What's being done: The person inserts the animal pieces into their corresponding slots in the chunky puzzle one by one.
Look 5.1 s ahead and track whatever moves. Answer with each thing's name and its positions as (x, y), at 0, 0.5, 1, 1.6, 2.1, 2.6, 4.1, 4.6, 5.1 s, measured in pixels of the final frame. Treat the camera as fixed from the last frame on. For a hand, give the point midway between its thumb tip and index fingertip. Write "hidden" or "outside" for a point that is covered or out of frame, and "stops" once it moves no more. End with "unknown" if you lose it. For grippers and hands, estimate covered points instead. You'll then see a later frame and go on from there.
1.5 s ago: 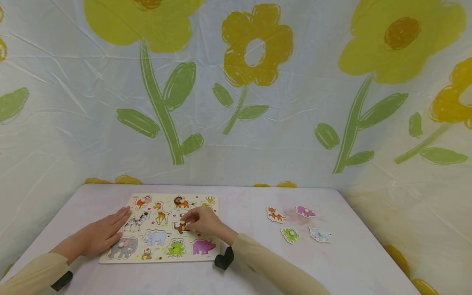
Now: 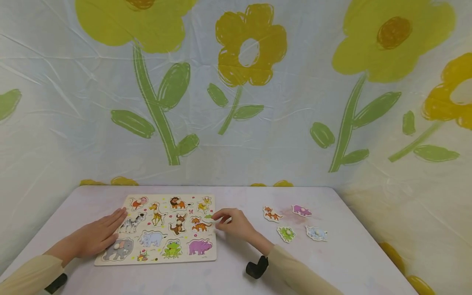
orange tiger puzzle piece: (272, 215) (272, 215) (272, 215) (272, 215) (272, 215) (272, 215) (271, 214) (267, 213) (256, 209)
right hand: (222, 223) (240, 217) (257, 219) (278, 219) (286, 215) (283, 212) (279, 215) (276, 213) (264, 209)

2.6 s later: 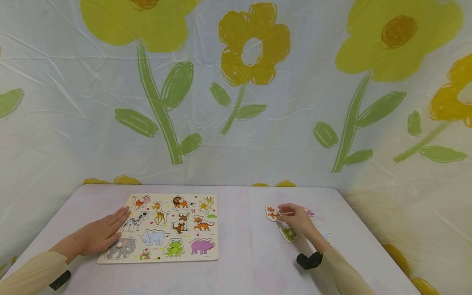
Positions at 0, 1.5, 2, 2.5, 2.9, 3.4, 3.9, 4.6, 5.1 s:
orange tiger puzzle piece: (274, 215) (274, 214) (269, 213) (258, 209) (248, 210) (236, 210) (225, 212) (212, 218) (205, 221)
right hand: (286, 213) (282, 215) (278, 213) (266, 209) (256, 210) (244, 211) (233, 213) (220, 218) (214, 223)

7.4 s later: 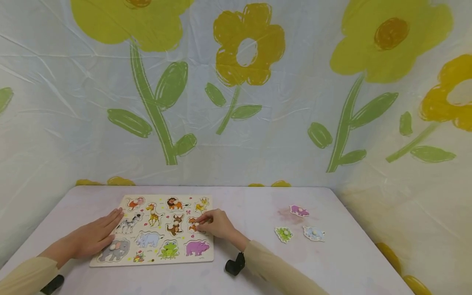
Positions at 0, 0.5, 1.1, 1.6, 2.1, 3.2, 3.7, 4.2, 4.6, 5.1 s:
right hand: (203, 226) (207, 229) (220, 233) (252, 220) (284, 216) (321, 230) stops

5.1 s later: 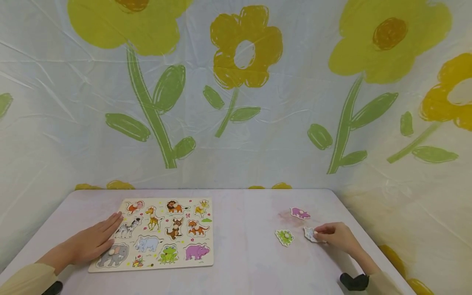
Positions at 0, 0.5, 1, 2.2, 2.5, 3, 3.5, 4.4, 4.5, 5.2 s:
light blue rhino puzzle piece: (312, 235) (305, 230) (290, 227) (251, 226) (242, 227) (225, 226) (204, 229) (174, 238) (171, 238) (153, 241)
right hand: (322, 234) (314, 230) (301, 226) (261, 225) (252, 226) (235, 225) (215, 229) (185, 237) (183, 237) (165, 239)

